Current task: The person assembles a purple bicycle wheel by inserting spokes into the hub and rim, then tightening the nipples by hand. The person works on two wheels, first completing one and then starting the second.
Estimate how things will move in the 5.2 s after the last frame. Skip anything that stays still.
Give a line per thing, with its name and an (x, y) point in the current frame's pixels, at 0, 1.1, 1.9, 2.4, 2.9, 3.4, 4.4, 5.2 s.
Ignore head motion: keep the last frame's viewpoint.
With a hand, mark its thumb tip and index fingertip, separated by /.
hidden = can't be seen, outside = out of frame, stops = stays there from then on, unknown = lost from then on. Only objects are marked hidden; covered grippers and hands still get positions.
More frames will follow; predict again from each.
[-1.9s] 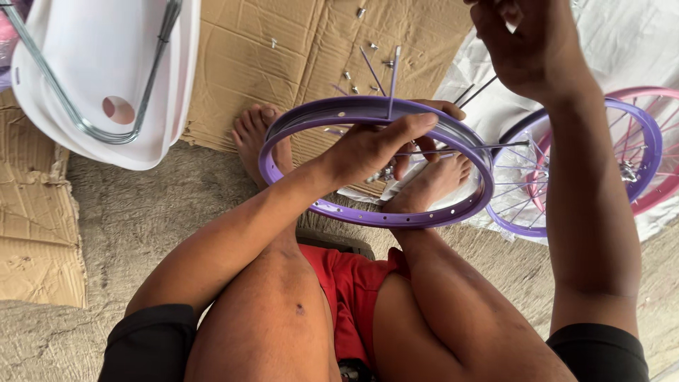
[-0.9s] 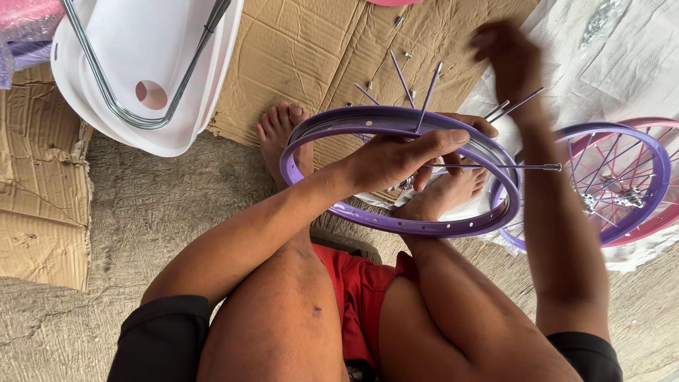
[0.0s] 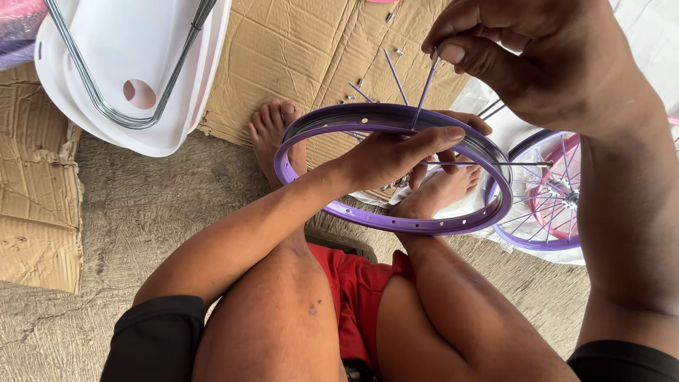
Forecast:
small silver spoke nipple: (435, 53) hidden hidden hidden hidden (471, 43) hidden hidden
right hand: (446, 54)/(441, 48) (436, 72)/(465, 62) (428, 77)/(463, 77) (424, 68)/(472, 75) (441, 69)/(468, 73) (447, 66)/(450, 56) (446, 61)/(461, 49) (440, 58)/(458, 47)

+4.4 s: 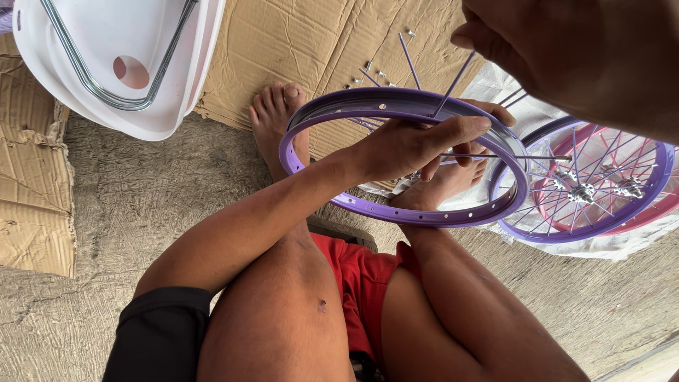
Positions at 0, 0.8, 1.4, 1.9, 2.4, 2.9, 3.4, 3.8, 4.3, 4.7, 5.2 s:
right hand: (464, 47)/(482, 34) (457, 43)/(477, 31) (460, 44)/(484, 48) (458, 58)/(479, 57) (462, 75)/(482, 71) (461, 68)/(495, 61) (462, 77)/(480, 59) (467, 75)/(480, 72) (466, 74)/(474, 65) (466, 74)/(474, 66) (465, 74)/(484, 81)

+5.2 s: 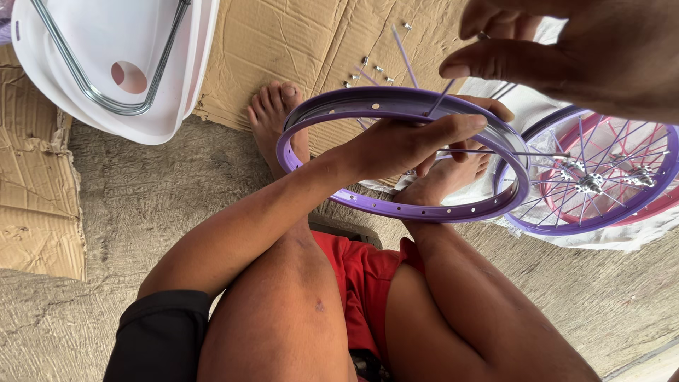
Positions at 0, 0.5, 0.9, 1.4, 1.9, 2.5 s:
purple bicycle rim: (403, 155) (403, 155) (402, 153) (400, 145) (396, 129) (394, 121)
silver hub with purple spokes: (410, 164) (410, 164) (409, 164) (403, 155) (393, 144) (383, 117)
small silver spoke nipple: (483, 37) (477, 29) (473, 24) (469, 17) (428, 59) hidden
left hand: (479, 123)/(504, 120) (478, 126)/(502, 126) (476, 123)/(501, 121) (471, 105)/(494, 103) (428, 105)/(432, 119) (363, 122)/(371, 108)
right hand: (462, 65)/(483, 71) (456, 57)/(492, 64) (454, 59)/(488, 62) (503, 92)/(506, 52) (494, 95)/(478, 78) (496, 73)/(468, 60)

